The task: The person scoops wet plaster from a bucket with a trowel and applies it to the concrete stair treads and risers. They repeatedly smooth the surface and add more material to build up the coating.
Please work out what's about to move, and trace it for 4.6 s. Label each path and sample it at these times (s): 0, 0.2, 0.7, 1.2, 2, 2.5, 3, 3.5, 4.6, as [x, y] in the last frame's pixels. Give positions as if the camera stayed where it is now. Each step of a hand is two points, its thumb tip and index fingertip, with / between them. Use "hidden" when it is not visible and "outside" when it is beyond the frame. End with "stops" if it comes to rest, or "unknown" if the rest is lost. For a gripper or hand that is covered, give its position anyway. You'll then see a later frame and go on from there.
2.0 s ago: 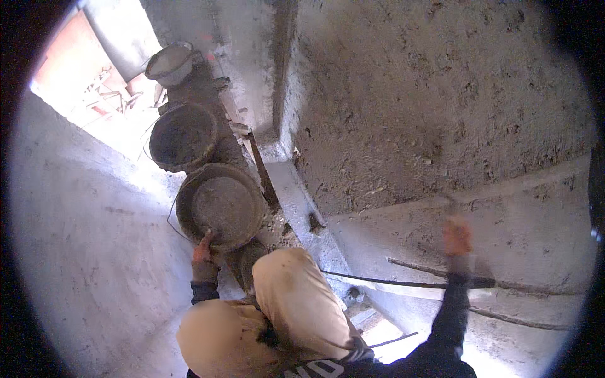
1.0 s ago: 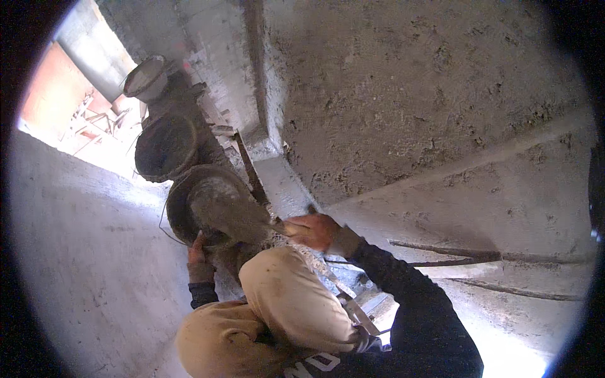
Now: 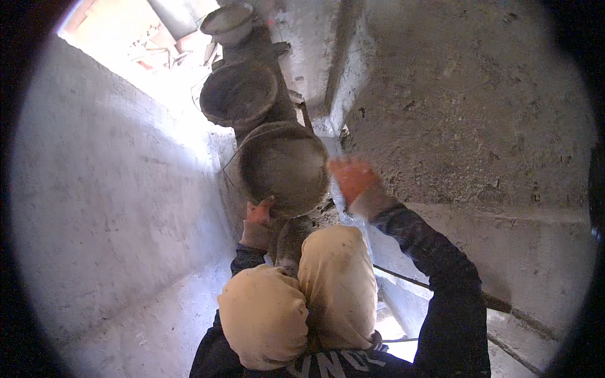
plaster bucket with wire handle: [283, 170] [283, 173] [282, 191] [316, 221] [322, 262] [343, 279] [338, 282] [354, 298] [297, 275]
trowel with wooden handle: [317, 163] [293, 188] [325, 223] [538, 247] [400, 281] [427, 305] [405, 315] [481, 316] [421, 277]
left hand: [279, 207]/[270, 191] [276, 213]/[268, 199] [258, 242]/[259, 228] [273, 256]/[271, 244] [273, 274]/[275, 267] [289, 299]/[289, 283] [294, 312]/[293, 295] [289, 326]/[290, 305] [251, 312]/[246, 287]
right hand: [345, 184]/[340, 170] [327, 206]/[325, 193] [362, 277]/[366, 247] [536, 303]/[540, 289] [439, 310]/[433, 310] [447, 354]/[452, 334] [455, 341]/[450, 328] [492, 372]/[501, 350] [464, 333]/[465, 310]

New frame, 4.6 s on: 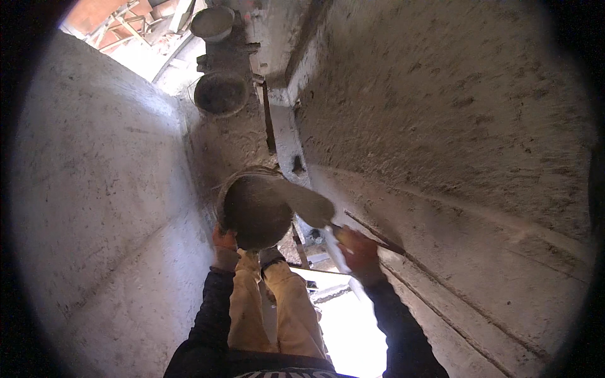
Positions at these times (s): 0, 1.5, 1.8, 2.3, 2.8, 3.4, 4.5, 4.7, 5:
plaster bucket with wire handle: [255, 208] [233, 204] [222, 206] [254, 211] [231, 209] [285, 229] [307, 252] [284, 243] [258, 238]
trowel with wooden handle: [314, 209] [255, 222] [484, 159] [272, 220] [488, 194] [312, 242] [331, 266] [292, 282] [456, 195]
left hand: [232, 229]/[229, 216] [207, 228]/[205, 215] [198, 231]/[194, 216] [219, 230]/[216, 215] [205, 230]/[204, 217] [247, 248]/[247, 228] [266, 268]/[264, 249] [245, 265]/[245, 249] [225, 260]/[223, 243]
right hand: [341, 243]/[340, 230] [293, 253]/[291, 240] [462, 175]/[460, 171] [297, 257]/[294, 242] [476, 219]/[474, 211] [326, 290]/[326, 271] [341, 303]/[345, 287] [325, 318]/[326, 300] [441, 240]/[439, 237]

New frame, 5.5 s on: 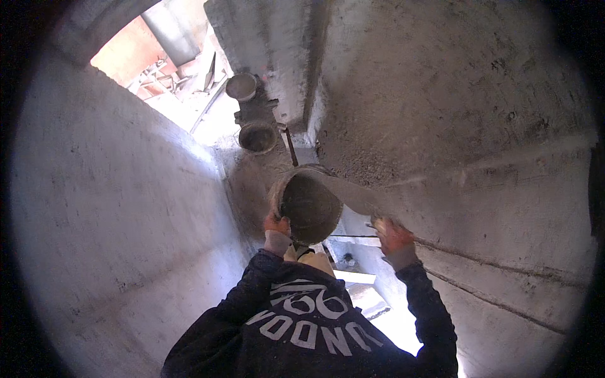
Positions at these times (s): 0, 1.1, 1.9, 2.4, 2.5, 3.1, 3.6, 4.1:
plaster bucket with wire handle: [306, 204] [304, 207] [330, 208] [283, 201] [286, 201] [334, 198] [337, 188] [330, 184]
trowel with wooden handle: [354, 200] [537, 170] [329, 226] [538, 121] [523, 169] [368, 199] [339, 203] [370, 177]
left hand: [285, 218]/[281, 205] [279, 216]/[277, 207] [305, 221]/[299, 207] [266, 219]/[262, 207] [267, 219]/[264, 207] [313, 208]/[302, 190] [310, 203]/[310, 188] [309, 196]/[306, 185]
right hand: [382, 235]/[385, 221] [512, 213]/[513, 206] [347, 257]/[348, 242] [515, 174]/[517, 168] [510, 200]/[514, 191] [388, 229]/[389, 214] [351, 243]/[360, 231] [396, 216]/[399, 201]

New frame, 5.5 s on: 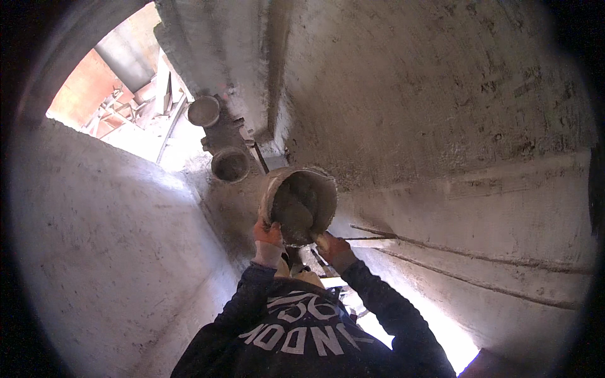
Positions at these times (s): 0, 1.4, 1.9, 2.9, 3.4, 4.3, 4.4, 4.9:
plaster bucket with wire handle: [299, 205] [259, 213] [289, 199] [220, 259] [257, 209] [251, 211] [238, 222] [240, 243]
trowel with wooden handle: [299, 222] [306, 196] [294, 215] [478, 111] [294, 185] [268, 233] [273, 225] [446, 214]
left hand: [277, 223]/[274, 211] [245, 237]/[236, 227] [267, 221]/[258, 207] [214, 281]/[207, 272] [254, 232]/[236, 217] [240, 238]/[234, 227] [230, 247]/[225, 238] [234, 266]/[226, 258]
right hand: [320, 249]/[322, 235] [344, 218]/[338, 206] [322, 239]/[322, 220] [468, 139]/[474, 131] [328, 202]/[326, 191] [326, 254]/[320, 233] [334, 237]/[325, 217] [460, 222]/[465, 210]

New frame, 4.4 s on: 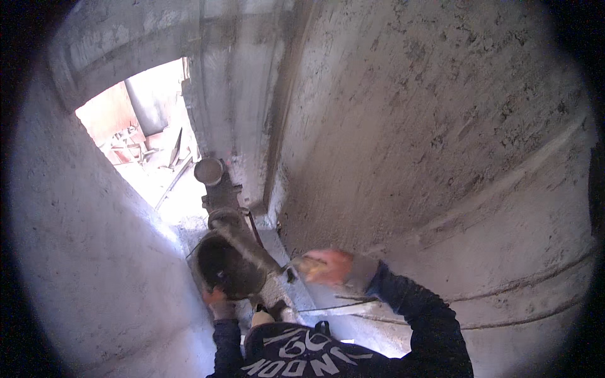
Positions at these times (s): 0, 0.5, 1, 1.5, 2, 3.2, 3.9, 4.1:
plaster bucket with wire handle: [230, 266] [228, 280] [289, 268] [289, 264] [288, 281] [316, 255] [320, 261] [321, 257]
trowel with wooden handle: [260, 256] [415, 259] [313, 268] [311, 279] [539, 205] [325, 265] [314, 277] [319, 274]
left hand: [219, 286]/[215, 277] [219, 299]/[214, 291] [273, 286]/[256, 267] [267, 283]/[262, 272] [268, 296]/[265, 284] [290, 263]/[287, 253] [291, 266]/[291, 257] [295, 269]/[294, 259]
right hand: [309, 271]/[303, 256] [429, 264]/[432, 253] [335, 287]/[333, 278] [341, 314]/[344, 297] [534, 262]/[535, 256] [339, 300]/[338, 282] [324, 308]/[330, 297] [329, 310]/[332, 304]

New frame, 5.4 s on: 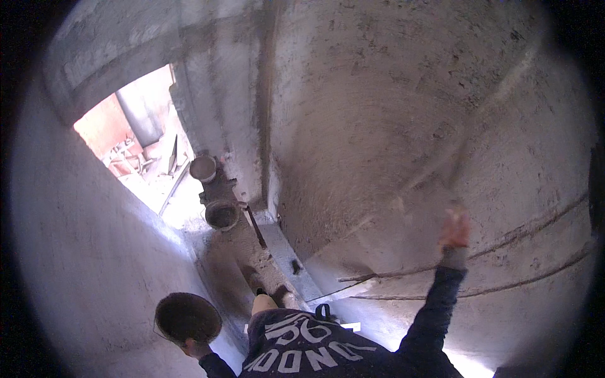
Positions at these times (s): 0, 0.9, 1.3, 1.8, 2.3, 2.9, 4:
plaster bucket with wire handle: [188, 318] [206, 293] [197, 288] [213, 291] [201, 302] [208, 271] [247, 220]
trowel with wooden handle: [454, 180] [475, 144] [341, 245] [418, 211] [449, 167] [288, 193] [279, 212]
left hand: [189, 335]/[180, 334] [204, 312]/[198, 308] [192, 309]/[186, 302] [207, 310]/[200, 304] [197, 319]/[190, 316] [203, 291]/[197, 283] [232, 242]/[220, 228]
right hand: [442, 220]/[452, 207] [494, 181]/[508, 168] [394, 253]/[387, 237] [435, 224]/[435, 214] [463, 197]/[474, 185] [390, 201]/[366, 169] [299, 255]/[301, 234]

